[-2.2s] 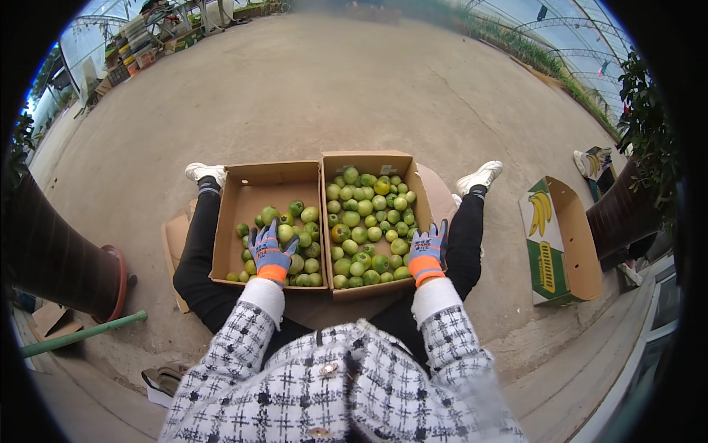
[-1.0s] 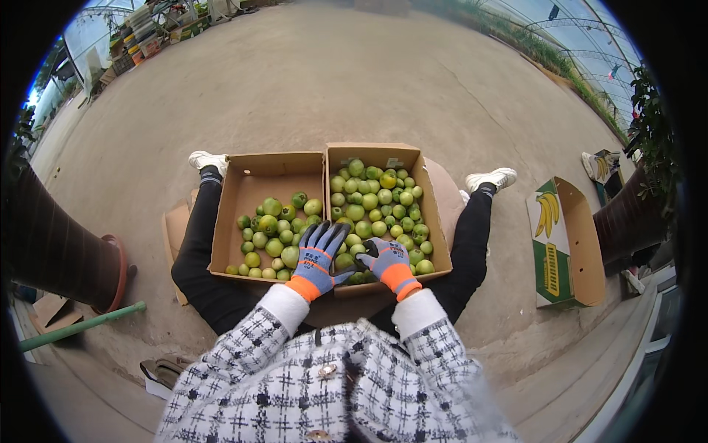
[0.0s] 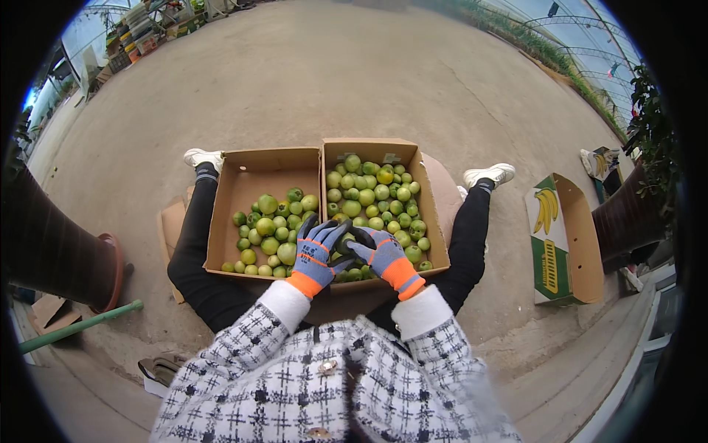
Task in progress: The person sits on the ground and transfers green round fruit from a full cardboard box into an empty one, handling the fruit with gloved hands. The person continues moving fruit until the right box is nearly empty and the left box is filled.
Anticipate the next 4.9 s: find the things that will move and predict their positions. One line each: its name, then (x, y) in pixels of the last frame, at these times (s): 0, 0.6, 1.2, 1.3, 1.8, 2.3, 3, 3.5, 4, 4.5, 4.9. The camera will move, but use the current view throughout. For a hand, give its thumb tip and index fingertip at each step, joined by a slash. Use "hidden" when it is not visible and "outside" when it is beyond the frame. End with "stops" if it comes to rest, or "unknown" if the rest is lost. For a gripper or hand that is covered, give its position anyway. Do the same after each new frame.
pale green tomato: hidden hidden (398, 239) (398, 239) (384, 230) (373, 228) (333, 244) hidden hidden hidden hidden
left hand: (348, 257)/(342, 220) (323, 249)/(304, 213) (287, 231)/(254, 204) (298, 236)/(268, 203) (315, 243)/(311, 222) (298, 230)/(290, 209) (337, 259)/(327, 228) (316, 249)/(301, 214) (344, 262)/(341, 224) (316, 247)/(302, 212) (324, 259)/(313, 220)
right hand: (349, 243)/(355, 228) (378, 256)/(387, 238) (398, 249)/(412, 231) (396, 252)/(409, 228) (378, 242)/(398, 228) (366, 241)/(382, 222) (347, 251)/(352, 242) (405, 243)/(412, 226) (339, 254)/(351, 232) (355, 256)/(359, 245) (318, 253)/(330, 230)

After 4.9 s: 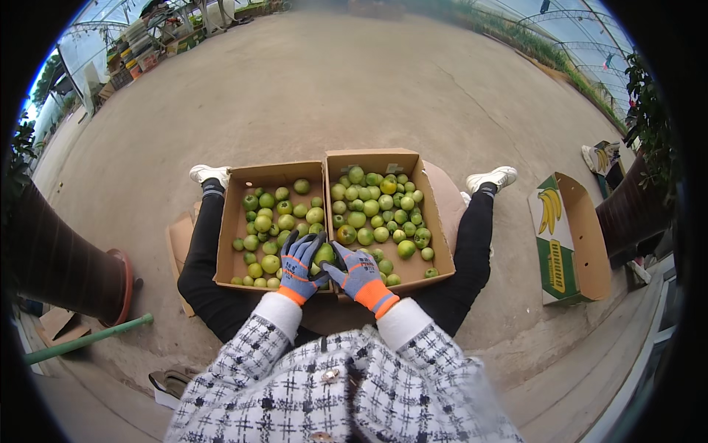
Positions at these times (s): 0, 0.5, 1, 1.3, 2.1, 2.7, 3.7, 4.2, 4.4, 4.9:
green tomato: (324, 255) (247, 258) hidden hidden hidden hidden hidden hidden hidden hidden
large green tomato: (406, 249) (404, 249) (312, 244) (287, 241) hidden hidden hidden hidden hidden hidden
green tomato: hidden hidden hidden hidden hidden hidden hidden (379, 266) (356, 251) (275, 247)
pale green tomato: hidden hidden hidden hidden hidden hidden hidden (363, 282) (363, 282) (356, 265)
left hand: (334, 270)/(322, 232) (323, 256)/(299, 222) (319, 257)/(300, 228) (304, 244)/(272, 224) (304, 244)/(281, 224) (331, 268)/(325, 238) (307, 247)/(280, 227) (334, 264)/(310, 225) (342, 276)/(330, 235) (288, 239)/(260, 227)
right hand: (328, 264)/(339, 241) (392, 256)/(407, 237) (339, 249)/(349, 232) (372, 265)/(380, 249) (374, 258)/(393, 249) (330, 261)/(339, 247) (352, 261)/(357, 246) (371, 268)/(380, 255) (352, 257)/(361, 244) (360, 285)/(371, 275)

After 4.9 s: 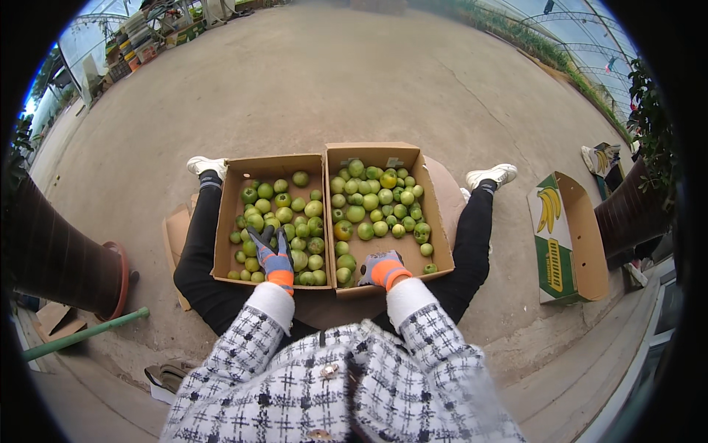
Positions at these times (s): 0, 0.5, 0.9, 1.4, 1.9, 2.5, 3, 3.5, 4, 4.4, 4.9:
pale green tomato: (354, 259) (347, 243) (269, 240) hidden hidden hidden hidden hidden hidden hidden hidden
large green tomato: (346, 262) (346, 262) (345, 262) (360, 242) (281, 235) (253, 230) stops
pale green tomato: hidden hidden (339, 246) (339, 246) (339, 246) (356, 244) hidden hidden hidden hidden hidden
small green tomato: hidden hidden hidden hidden hidden hidden (366, 245) (276, 236) hidden hidden hidden
small pale green tomato: hidden hidden hidden hidden hidden hidden (348, 259) (342, 258) (336, 256) (289, 239) hidden
green tomato: hidden hidden hidden (347, 281) (347, 281) (347, 281) (347, 281) (347, 281) (347, 281) (348, 282) (328, 262)
left hand: (285, 233)/(257, 221) (338, 267)/(328, 230) (291, 235)/(260, 221) (337, 263)/(323, 225) (300, 239)/(270, 220) (333, 259)/(318, 222) (334, 262)/(322, 226) (281, 234)/(286, 229) (336, 265)/(332, 237) (305, 242)/(281, 218) (337, 269)/(333, 241)
right hand: (358, 280)/(368, 269) (341, 249)/(346, 238) (339, 262)/(354, 254) (357, 240)/(372, 235) (344, 257)/(351, 244) (359, 250)/(373, 247) (359, 252)/(373, 244) (349, 260)/(360, 244) (333, 256)/(342, 254) (342, 285)/(357, 272) (332, 265)/(338, 255)

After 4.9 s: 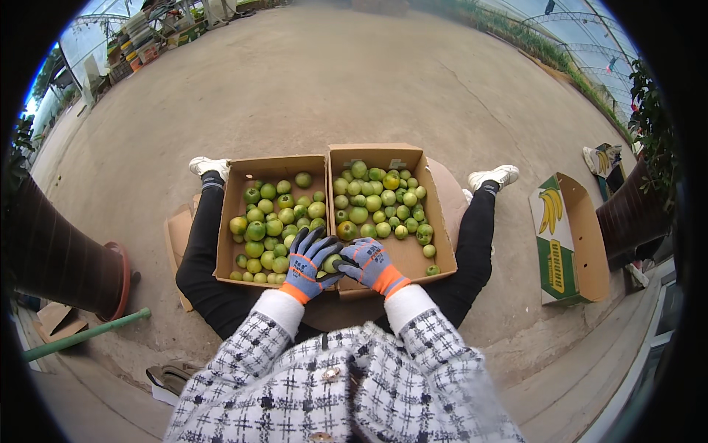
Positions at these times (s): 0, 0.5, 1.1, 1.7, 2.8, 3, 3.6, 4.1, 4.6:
small pale green tomato: (429, 250) (394, 276) (367, 280) (348, 279) hidden hidden hidden hidden hidden
small green tomato: (433, 269) (433, 269) (433, 269) (433, 269) (369, 252) (325, 262) hidden hidden hidden
small green tomato: hidden hidden hidden (394, 270) (394, 270) (394, 270) (367, 250) hidden hidden
dark green tomato: (425, 233) (425, 233) (425, 233) (425, 233) (425, 233) (425, 233) (425, 233) (427, 231) (377, 238)
left hand: (340, 270)/(337, 241) (321, 253)/(304, 222) (325, 254)/(310, 225) (327, 255)/(312, 224) (343, 273)/(335, 235) (334, 268)/(326, 238) (343, 272)/(334, 233) (318, 246)/(293, 220) (342, 267)/(322, 226)
right hand: (336, 266)/(342, 256) (407, 268)/(410, 267) (387, 283)/(381, 261) (353, 281)/(348, 266) (361, 251)/(368, 251) (329, 260)/(346, 252) (365, 249)/(371, 258) (408, 230)/(415, 209) (366, 238)/(380, 230)

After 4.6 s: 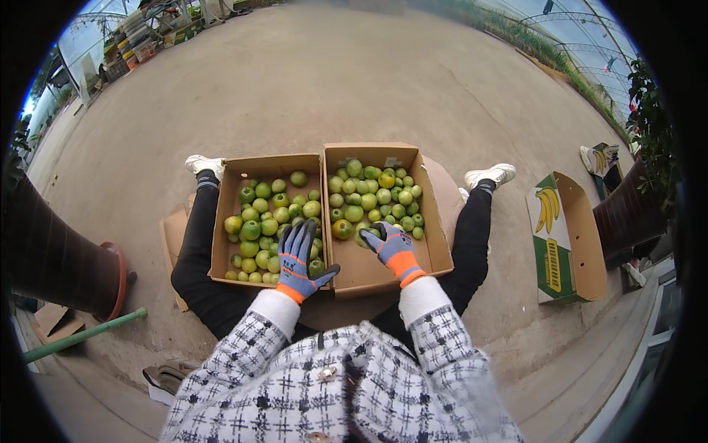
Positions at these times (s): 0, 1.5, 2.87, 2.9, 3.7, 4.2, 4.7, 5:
green tomato: hidden hidden (375, 229) (374, 228) (278, 232) hidden hidden hidden
left hand: (334, 266)/(313, 226) (309, 247)/(289, 223) (317, 254)/(291, 221) (320, 256)/(295, 221) (299, 242)/(271, 222) (308, 259)/(291, 227) (286, 268)/(260, 256) (290, 246)/(268, 222)
right hand: (358, 237)/(372, 228) (367, 229)/(372, 217) (358, 241)/(370, 233) (356, 240)/(370, 234) (336, 235)/(335, 214) (341, 250)/(342, 220) (343, 253)/(348, 224) (329, 232)/(347, 212)

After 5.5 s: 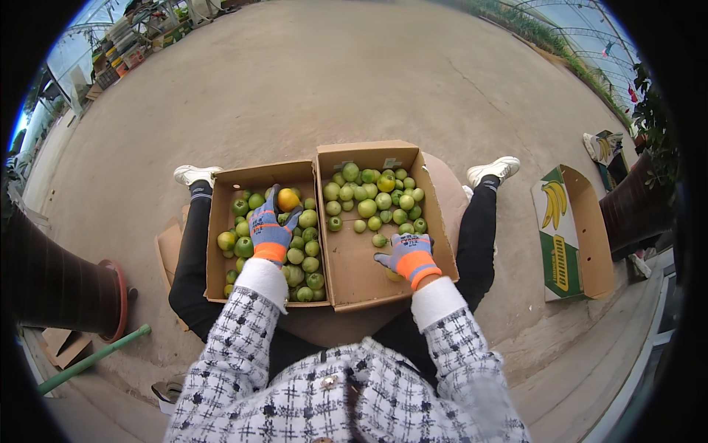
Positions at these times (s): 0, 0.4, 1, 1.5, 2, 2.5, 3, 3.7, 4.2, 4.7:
orange-green tomato: (288, 199) (262, 205) (230, 212) stops
yellow-green tomato: (395, 272) (369, 230) (297, 209) hidden hidden hidden hidden hidden hidden hidden
small green tomato: hidden hidden (382, 245) (334, 237) (295, 208) hidden hidden hidden hidden hidden
green tomato: hidden hidden (408, 232) (408, 232) (411, 237) (347, 237) (286, 209) hidden hidden hidden
pale green tomato: hidden hidden hidden (400, 215) (400, 215) (400, 215) (364, 220) (314, 228) hidden hidden
small pale green tomato: hidden hidden (361, 227) (361, 227) (361, 227) (361, 227) (361, 227) (357, 224) (354, 221) (291, 212)
left hand: (301, 215)/(277, 187) (348, 245)/(331, 199) (311, 224)/(284, 195) (340, 247)/(337, 214) (307, 223)/(292, 197) (342, 249)/(340, 218) (295, 222)/(278, 203) (321, 234)/(309, 208) (308, 226)/(282, 197) (299, 217)/(284, 196)
right hand: (374, 262)/(393, 248) (357, 239)/(366, 239) (373, 257)/(385, 243) (339, 251)/(341, 236) (398, 251)/(409, 229) (350, 241)/(353, 237) (369, 230)/(377, 220) (344, 233)/(349, 223) (351, 226)/(359, 221) (362, 231)/(371, 210)

